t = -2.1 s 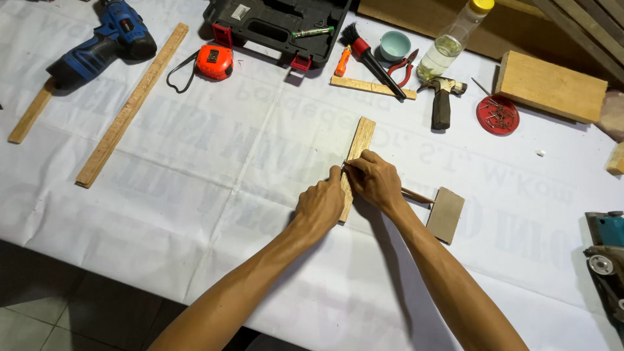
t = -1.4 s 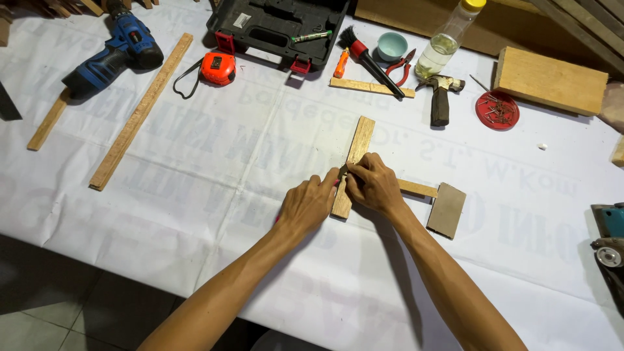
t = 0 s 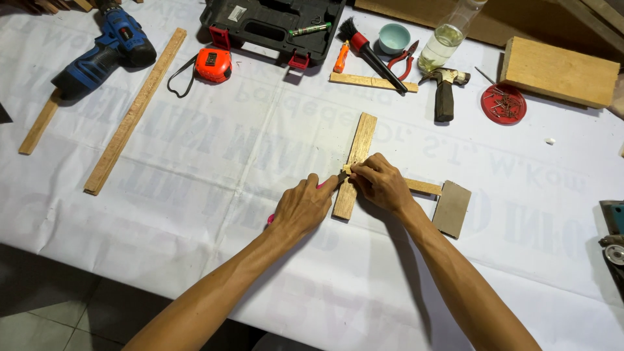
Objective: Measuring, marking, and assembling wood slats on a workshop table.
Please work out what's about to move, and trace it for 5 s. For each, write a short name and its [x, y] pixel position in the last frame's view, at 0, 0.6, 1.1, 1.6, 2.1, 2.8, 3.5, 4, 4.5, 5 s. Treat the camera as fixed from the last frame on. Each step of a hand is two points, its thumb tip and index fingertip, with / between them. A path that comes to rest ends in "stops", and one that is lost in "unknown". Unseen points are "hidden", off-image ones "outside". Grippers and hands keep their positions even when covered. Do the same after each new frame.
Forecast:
pink utility knife: [306, 199] [309, 197] [311, 192] [310, 188] [290, 192] [267, 105] [269, 106] [274, 102] [277, 98] [277, 98]
left hand: [326, 195]/[330, 182] [328, 197]/[332, 182] [333, 189]/[337, 174] [334, 182]/[335, 169] [302, 199]/[307, 180] [275, 94]/[276, 83] [271, 91]/[273, 85] [275, 102]/[275, 94] [306, 138]/[311, 126] [354, 176]/[355, 166]
right hand: [352, 179]/[352, 169] [352, 180]/[358, 176] [352, 179]/[355, 174] [352, 183]/[355, 176] [334, 186]/[334, 171] [272, 116]/[289, 81] [266, 117]/[289, 82] [288, 126]/[295, 97] [357, 169]/[362, 153] [394, 186]/[393, 177]

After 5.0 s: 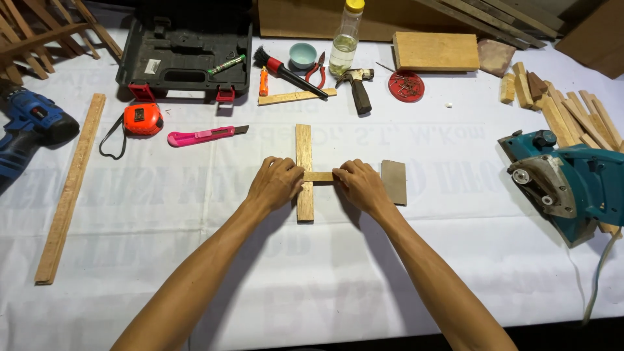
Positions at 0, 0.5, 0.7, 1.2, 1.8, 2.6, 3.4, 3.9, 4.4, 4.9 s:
thin short wooden slat: [336, 176] [346, 129] [337, 128] [278, 142] [336, 197] [342, 173] [334, 157] [335, 160] [330, 160] [334, 163]
left hand: [302, 183]/[300, 174] [310, 159]/[312, 158] [311, 170]/[311, 169] [267, 202]/[264, 199] [340, 256]/[334, 252] [353, 231]/[348, 227] [297, 167]/[286, 143] [300, 165]/[294, 148] [286, 157]/[288, 154] [302, 175]/[299, 162]
right hand: [338, 181]/[335, 173] [355, 139]/[346, 128] [349, 135]/[339, 125] [289, 151]/[272, 144] [341, 204]/[347, 169] [346, 193]/[344, 156] [340, 160]/[325, 147] [338, 161]/[324, 152] [329, 161]/[327, 157] [335, 174]/[328, 163]

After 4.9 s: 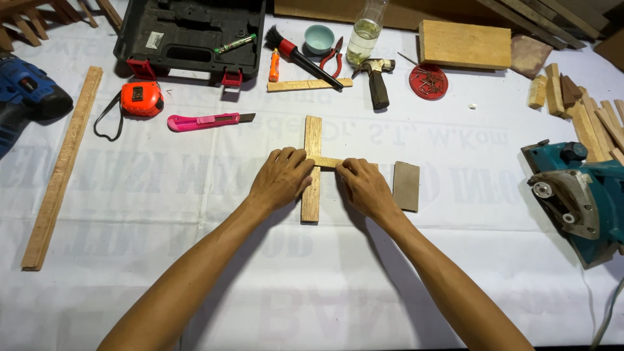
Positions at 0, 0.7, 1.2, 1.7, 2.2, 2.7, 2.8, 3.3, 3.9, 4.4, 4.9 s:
thin short wooden slat: [343, 165] [329, 162] [329, 162] [329, 162] [332, 162] [327, 162] [329, 165] [317, 169] [319, 170] [321, 176] [320, 169]
gray-brown sandpaper pad: [406, 186] [406, 186] [400, 185] [398, 165] [310, 191] [293, 177] [291, 173] [296, 154] [310, 178] [317, 136] [307, 179]
left hand: [311, 180]/[308, 166] [384, 201]/[391, 181] [418, 187]/[414, 158] [435, 165]/[427, 164] [345, 201]/[342, 195] [311, 177]/[309, 177] [305, 171]/[304, 173] [306, 151]/[304, 151] [316, 178]/[303, 156] [325, 130]/[311, 113] [318, 187]/[316, 170]
right hand: [345, 179]/[338, 167] [410, 224]/[416, 165] [429, 216]/[430, 162] [446, 208]/[456, 146] [367, 201]/[358, 168] [341, 173]/[340, 165] [338, 170]/[338, 162] [317, 171]/[319, 166] [318, 195]/[327, 151] [318, 195]/[336, 136] [327, 197]/[322, 169]

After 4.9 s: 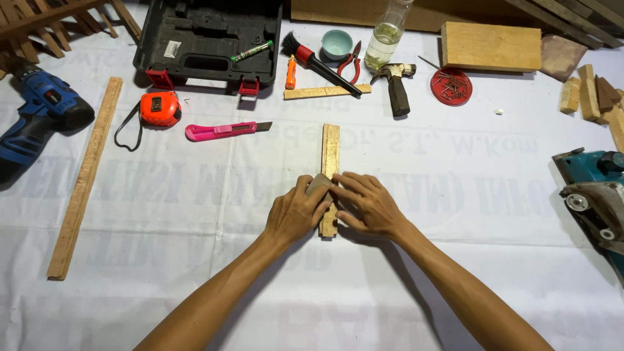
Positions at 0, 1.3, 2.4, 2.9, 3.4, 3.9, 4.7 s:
gray-brown sandpaper pad: [318, 190] [322, 186] [328, 133] [326, 162] [323, 221] [325, 179] [325, 152]
left hand: [328, 204]/[326, 185] [330, 193]/[328, 183] [335, 138]/[334, 130] [333, 169]/[332, 160] [329, 227]/[328, 215] [330, 183]/[329, 175] [331, 155]/[331, 148]
right hand: [336, 213]/[332, 185] [327, 221]/[337, 182] [326, 177]/[344, 129] [331, 192]/[342, 161] [330, 254]/[339, 217] [332, 204]/[340, 175] [325, 186]/[341, 149]

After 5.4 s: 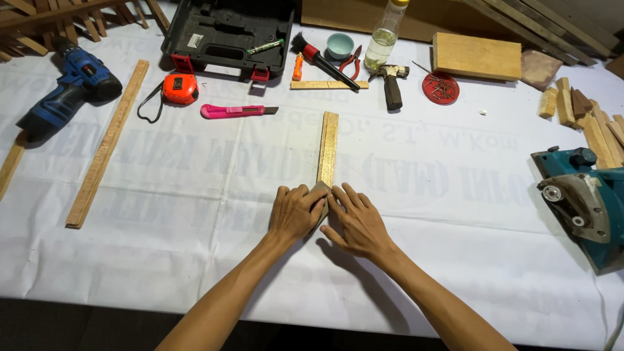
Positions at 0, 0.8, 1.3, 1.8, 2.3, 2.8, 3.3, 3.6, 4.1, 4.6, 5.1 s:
gray-brown sandpaper pad: [318, 200] [326, 139] [319, 162] [315, 202] [320, 162] [327, 136] [321, 173] [320, 190] [387, 208] [420, 222] [420, 223]
left hand: [323, 201]/[323, 193] [327, 119]/[327, 114] [321, 152]/[321, 146] [319, 202]/[319, 193] [323, 152]/[323, 145] [327, 117]/[328, 111] [323, 165]/[324, 156] [316, 186]/[324, 179] [398, 207]/[397, 194] [439, 227]/[441, 215] [423, 231]/[421, 221]
right hand: [322, 227]/[333, 194] [329, 137]/[336, 115] [329, 168]/[331, 147] [329, 221]/[330, 193] [329, 168]/[331, 147] [318, 154]/[336, 115] [321, 191]/[333, 161] [328, 214]/[336, 181] [409, 226]/[419, 196] [451, 258]/[457, 233] [440, 254]/[444, 227]

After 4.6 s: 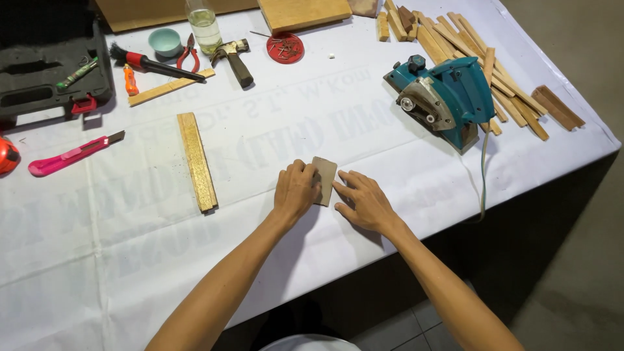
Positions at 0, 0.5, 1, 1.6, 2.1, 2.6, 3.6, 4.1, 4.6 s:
thin short wooden slat: [198, 162] [198, 162] [198, 162] [178, 161] [142, 145] [111, 142] [174, 167] [175, 171] [179, 175]
left hand: [318, 184]/[314, 172] [298, 196]/[295, 187] [203, 189]/[196, 177] [193, 179]/[175, 164] [144, 157]/[145, 142] [119, 154]/[119, 139] [176, 173]/[171, 165] [181, 182]/[172, 168] [180, 175]/[177, 170]
right hand: [337, 207]/[334, 182] [325, 208]/[320, 183] [221, 191]/[207, 167] [204, 176]/[189, 153] [179, 161]/[166, 133] [124, 159]/[100, 112] [184, 193]/[176, 146] [190, 197]/[181, 150] [243, 173]/[239, 136]

